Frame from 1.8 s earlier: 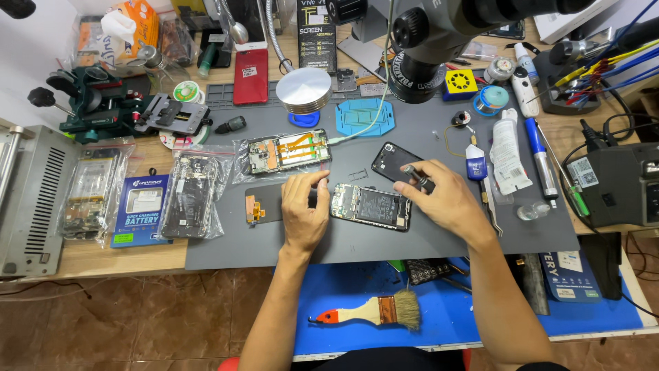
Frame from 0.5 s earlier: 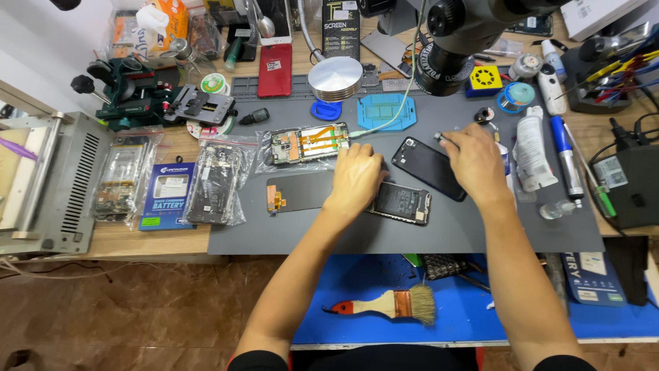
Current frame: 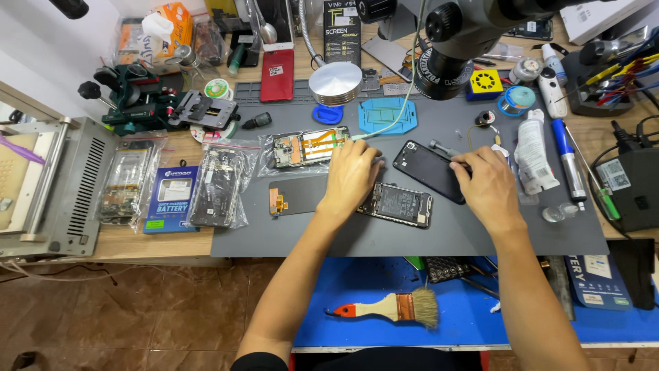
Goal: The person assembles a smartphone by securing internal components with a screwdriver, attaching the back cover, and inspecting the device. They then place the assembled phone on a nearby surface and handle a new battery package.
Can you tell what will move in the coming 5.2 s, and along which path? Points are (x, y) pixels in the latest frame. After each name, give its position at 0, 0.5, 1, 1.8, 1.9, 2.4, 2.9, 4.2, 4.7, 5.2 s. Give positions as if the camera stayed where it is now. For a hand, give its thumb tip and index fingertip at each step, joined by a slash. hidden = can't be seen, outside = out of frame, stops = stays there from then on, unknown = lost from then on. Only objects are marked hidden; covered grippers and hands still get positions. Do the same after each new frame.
dark phone back cover: (428, 171) (428, 171) (428, 171) (432, 168) (433, 168) (437, 168) (420, 183) (420, 199) (418, 198) (367, 171)
left hand: (382, 164)/(377, 156) (367, 167)/(371, 161) (371, 182)/(375, 173) (387, 166)/(388, 161) (393, 166)/(387, 158) (414, 167)/(396, 153) (394, 183)/(393, 148) (400, 198)/(400, 169) (409, 205)/(400, 170) (326, 165)/(340, 147)
right hand: (455, 166)/(457, 162) (452, 161)/(452, 160) (398, 182)/(399, 179) (450, 162)/(454, 162) (450, 165)/(455, 163) (447, 162)/(450, 164) (432, 173)/(435, 172) (424, 180)/(420, 181) (420, 180)/(422, 184) (419, 173)/(415, 171)

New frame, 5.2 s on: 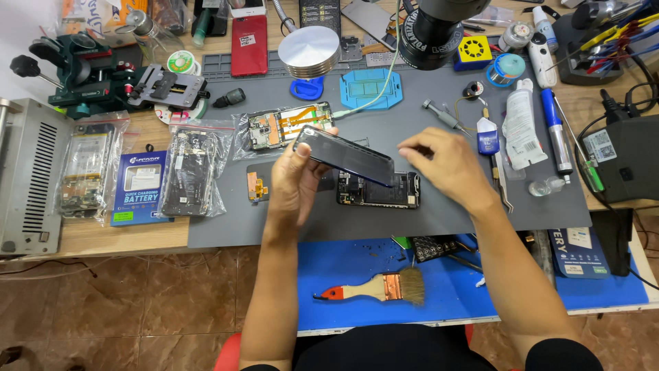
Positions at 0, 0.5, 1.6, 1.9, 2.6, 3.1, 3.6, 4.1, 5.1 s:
dark phone back cover: (345, 156) (351, 164) (399, 185) (403, 188) (392, 179) (307, 151) (317, 170) (396, 183) (386, 189)
smartphone body with cracked black screen: (379, 192) (379, 192) (379, 192) (379, 192) (379, 192) (380, 186) (434, 158) (427, 152) (429, 168)
left hand: (303, 146)/(319, 126) (310, 160)/(319, 138) (380, 190)/(374, 151) (381, 192)/(376, 153) (365, 175)/(365, 149) (258, 160)/(269, 136) (273, 183)/(279, 154) (367, 180)/(371, 159) (356, 172)/(362, 163)
right hand: (405, 151)/(400, 148) (387, 160)/(391, 159) (385, 159)/(389, 157) (389, 163)/(388, 155) (383, 148)/(380, 147) (390, 209)/(392, 168) (447, 154)/(445, 144) (434, 158)/(436, 151) (436, 163)/(434, 156)

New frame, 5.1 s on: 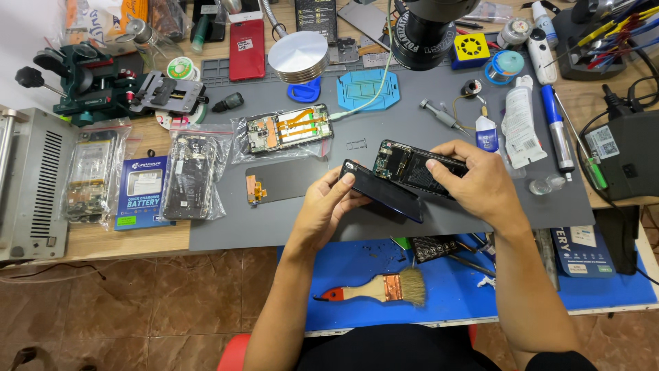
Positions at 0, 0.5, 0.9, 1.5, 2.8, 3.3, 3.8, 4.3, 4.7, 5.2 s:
smartphone body with cracked black screen: (420, 170) (408, 163) (400, 168) (386, 175) (340, 178) (344, 180) (377, 178) (380, 160) (377, 158) (376, 157)
small SIM card tray: (356, 144) (356, 144) (356, 144) (356, 144) (356, 144) (375, 130) (390, 136) (384, 149) (376, 150) (375, 150)
left hand: (351, 175)/(359, 165) (358, 175)/(365, 163) (359, 177)/(364, 161) (355, 171)/(361, 157) (321, 174)/(351, 164) (324, 174)/(358, 163) (384, 180)/(381, 157) (396, 163)/(363, 142) (399, 167)/(361, 142) (399, 168)/(361, 143)
right hand: (432, 164)/(430, 157) (423, 163)/(423, 156) (413, 173)/(413, 166) (401, 186)/(392, 177) (376, 145)/(373, 138) (382, 135)/(384, 127) (401, 132)/(403, 122) (398, 140)/(402, 139) (384, 143)/(390, 146) (382, 149)/(386, 157)

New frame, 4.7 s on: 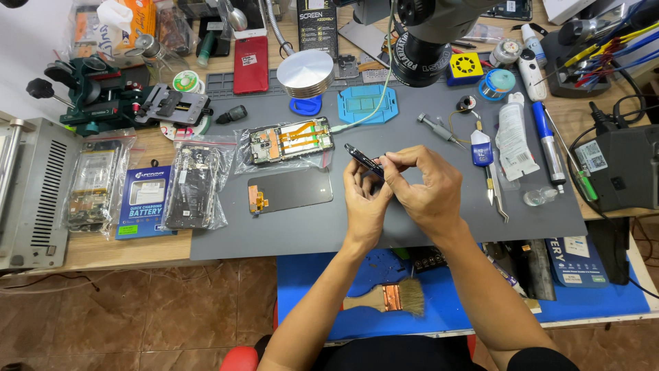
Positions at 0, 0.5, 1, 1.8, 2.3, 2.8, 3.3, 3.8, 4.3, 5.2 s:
smartphone body with cracked black screen: (377, 170) (376, 168) (374, 169) (373, 169) (375, 172) (377, 177) (373, 173) (372, 174) (391, 182) (378, 173)
left hand: (399, 179)/(361, 154) (398, 180)/(361, 155) (396, 179)/(361, 157) (389, 177)/(359, 157) (391, 178)/(358, 157) (387, 176)/(369, 156) (372, 172)/(370, 159) (353, 171)/(385, 168) (347, 164)/(398, 169) (345, 175)/(355, 168)
right hand: (385, 156)/(390, 159) (383, 161)/(387, 169) (381, 168)/(385, 174) (370, 169)/(375, 175) (376, 176)/(373, 161) (425, 158)/(412, 162) (414, 162)/(404, 170) (413, 164)/(404, 170) (427, 153)/(419, 141) (410, 159)/(408, 144)

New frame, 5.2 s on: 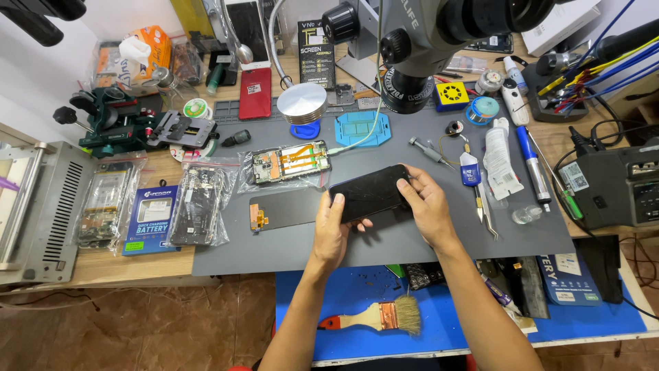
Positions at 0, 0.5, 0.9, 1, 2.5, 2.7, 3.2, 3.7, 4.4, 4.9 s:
small grey screwdriver: (431, 153) (431, 153) (431, 153) (431, 153) (431, 153) (431, 153) (431, 153) (430, 152) (457, 156) (457, 156)
smartphone body with cracked black screen: (371, 193) (371, 194) (373, 196) (374, 197) (355, 192) (355, 193) (346, 191) (347, 190) (350, 184) (355, 196)
left hand: (340, 195)/(349, 189) (343, 197)/(350, 190) (347, 200)/(351, 191) (347, 201)/(351, 188) (328, 203)/(331, 195) (328, 202)/(331, 195) (321, 205)/(322, 195) (322, 204)/(324, 194) (333, 206)/(328, 192) (347, 218)/(340, 199)
right hand: (401, 180)/(399, 166) (401, 183)/(400, 168) (403, 186)/(403, 170) (406, 185)/(405, 170) (385, 118)/(389, 119) (395, 132)/(407, 143) (386, 198)/(391, 194) (431, 159)/(433, 147) (383, 194)/(383, 183) (366, 196)/(361, 192)

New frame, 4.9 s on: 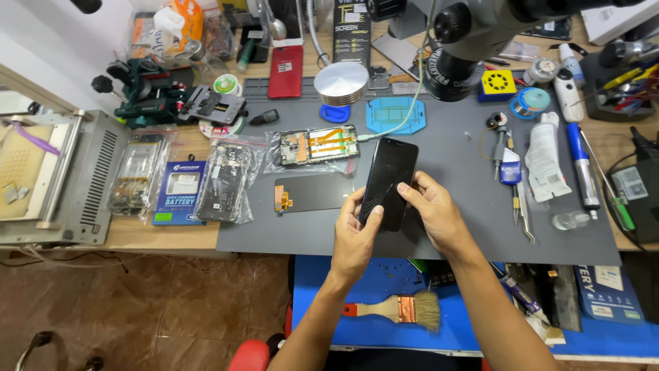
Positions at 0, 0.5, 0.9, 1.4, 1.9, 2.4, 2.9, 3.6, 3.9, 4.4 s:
smartphone body with cracked black screen: (388, 184) (335, 172) (298, 180) (227, 174) (9, 170) (9, 173) (23, 178) (23, 178) (23, 178) hidden
left hand: (380, 207)/(373, 186) (335, 204)/(296, 172) (297, 213)/(254, 180) (240, 200)/(188, 180) (45, 181)/outside (36, 173)/outside (36, 165)/outside (374, 205)/(375, 191) (358, 201)/(359, 191) (353, 202)/(356, 193)
right hand: (401, 185)/(396, 181) (340, 180)/(339, 168) (303, 192)/(300, 172) (300, 208)/(294, 192) (312, 234)/(306, 230) (306, 236)/(298, 234) (308, 236)/(300, 232) (427, 195)/(429, 188) (431, 183)/(434, 184) (448, 109)/(453, 103)

